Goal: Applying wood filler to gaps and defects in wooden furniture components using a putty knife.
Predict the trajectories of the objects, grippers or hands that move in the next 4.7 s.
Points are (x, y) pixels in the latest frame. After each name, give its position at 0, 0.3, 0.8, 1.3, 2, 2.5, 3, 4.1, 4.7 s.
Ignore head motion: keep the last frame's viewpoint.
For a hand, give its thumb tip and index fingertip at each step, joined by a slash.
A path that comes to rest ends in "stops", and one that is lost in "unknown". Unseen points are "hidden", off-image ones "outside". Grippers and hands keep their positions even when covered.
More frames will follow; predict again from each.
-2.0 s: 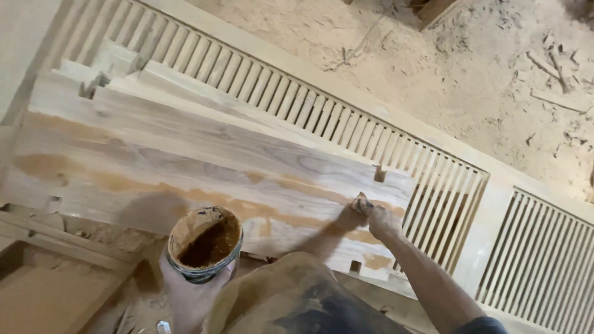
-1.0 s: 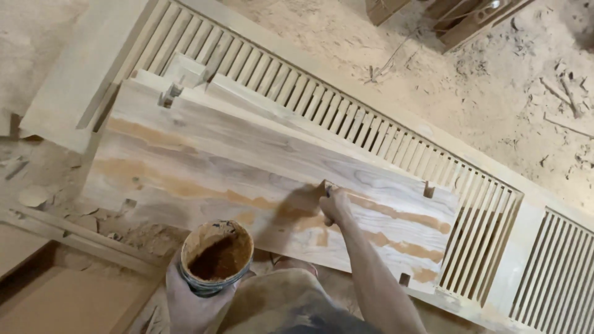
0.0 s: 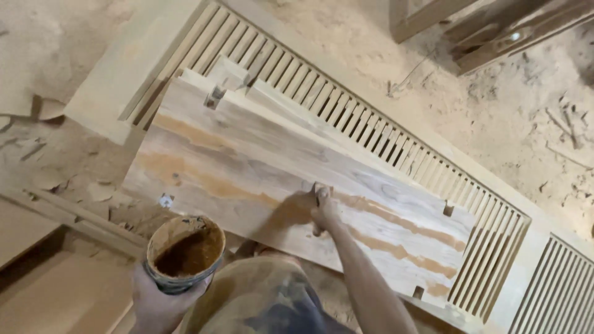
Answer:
can of brown wood filler: (185, 254) (174, 268) (185, 285) (208, 277) (166, 260) (134, 227) (147, 178) (97, 171) (53, 167)
putty knife: (319, 195) (310, 180) (291, 182) (368, 207) (207, 263) (151, 269) (279, 198) (323, 199) (237, 166)
left hand: (205, 276)/(161, 249) (203, 287)/(167, 254) (219, 303)/(184, 268) (235, 291)/(179, 268) (182, 289)/(137, 235) (137, 264)/(114, 184) (151, 217)/(124, 147) (106, 207)/(62, 156) (69, 196)/(24, 150)
right hand: (316, 210)/(322, 197) (301, 193)/(305, 178) (302, 194)/(297, 181) (377, 216)/(365, 202) (215, 277)/(214, 263) (152, 286)/(149, 257) (272, 207)/(273, 203) (331, 210)/(329, 210) (232, 181)/(243, 169)

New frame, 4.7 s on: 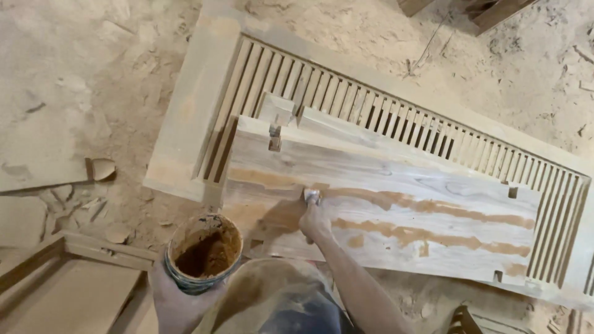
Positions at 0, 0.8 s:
can of brown wood filler: (204, 253) (182, 234)
putty knife: (312, 197) (287, 188)
left hand: (224, 275)/(180, 244) (207, 259)/(152, 223)
right hand: (313, 212)/(317, 198) (292, 199)/(293, 193)

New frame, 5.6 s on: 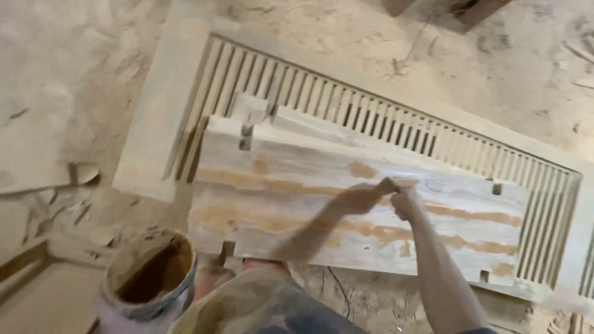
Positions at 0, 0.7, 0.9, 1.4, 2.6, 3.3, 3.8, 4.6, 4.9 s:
can of brown wood filler: (148, 276) (99, 325) outside outside (197, 262) (222, 247) (202, 259) (138, 245) (18, 235)
putty knife: (394, 186) (249, 258) (241, 239) (250, 238) (329, 263) (328, 252) (342, 226) (188, 265) (112, 280)
left hand: (194, 323)/(139, 294) outside/(68, 331) outside outside (209, 299)/(188, 245) (241, 283)/(219, 232) (232, 293)/(212, 240) (155, 275)/(87, 212) (48, 263)/outside
right hand: (398, 198)/(390, 188) (257, 279)/(257, 253) (250, 257)/(245, 235) (256, 249)/(256, 241) (318, 280)/(332, 266) (309, 255)/(334, 257) (329, 236)/(349, 228) (188, 267)/(206, 211) (102, 274)/(143, 213)

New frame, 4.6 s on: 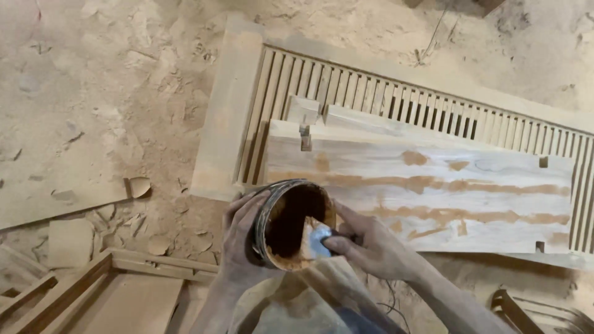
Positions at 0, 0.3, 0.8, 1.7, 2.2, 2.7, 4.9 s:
can of brown wood filler: (293, 225) (187, 216) (105, 175) (74, 134) (84, 130) (177, 162) hidden
putty knife: (323, 241) (259, 251) (258, 202) (236, 223) (248, 197) (203, 165) hidden
left hand: (300, 250)/(262, 198) (231, 243)/(178, 178) (171, 231)/(133, 153) (170, 209)/(132, 140) (186, 187)/(162, 145) (216, 196)/(193, 168) unknown
right hand: (329, 242)/(324, 196) (283, 246)/(285, 200) (267, 246)/(274, 205) (241, 243)/(245, 252) (275, 223)/(274, 193) (229, 199)/(232, 170) unknown

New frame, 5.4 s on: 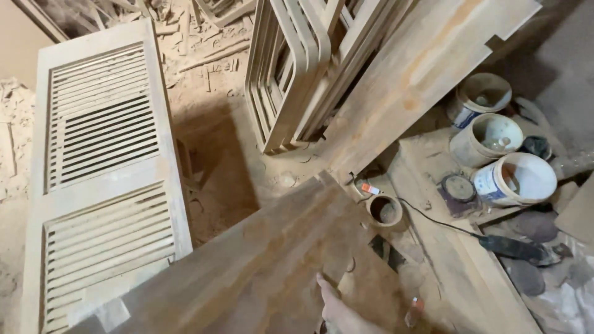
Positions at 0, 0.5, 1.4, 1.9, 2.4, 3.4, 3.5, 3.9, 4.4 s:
notched wooden board with filler streaks: (269, 274) (270, 102) (426, 4) (399, 105) stops
right hand: (320, 266)/(320, 279) (324, 123)/(309, 140) outside/(501, 15) (453, 26)/(455, 24) (335, 208)/(331, 204) outside outside outside outside

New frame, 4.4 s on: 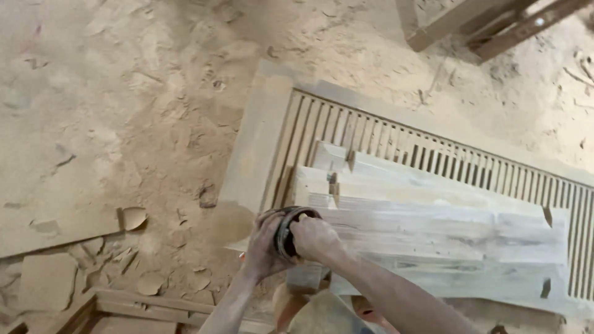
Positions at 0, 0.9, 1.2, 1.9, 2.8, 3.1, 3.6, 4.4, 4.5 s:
can of brown wood filler: (295, 234) outside outside outside outside outside outside outside outside
putty knife: (303, 219) outside outside outside outside outside outside (576, 245) (569, 248)
left hand: (300, 253)/(281, 212) outside outside (531, 296)/(502, 263) (555, 299)/(530, 272) (543, 294)/(521, 269) (515, 301)/(489, 282) (516, 327)/(482, 319) outside/(462, 332)
right hand: (300, 236)/(302, 233) outside outside (552, 267)/(547, 252) (575, 255)/(563, 240) (570, 270)/(559, 251) (568, 249)/(556, 237) (535, 252)/(534, 234) (534, 253)/(526, 237)

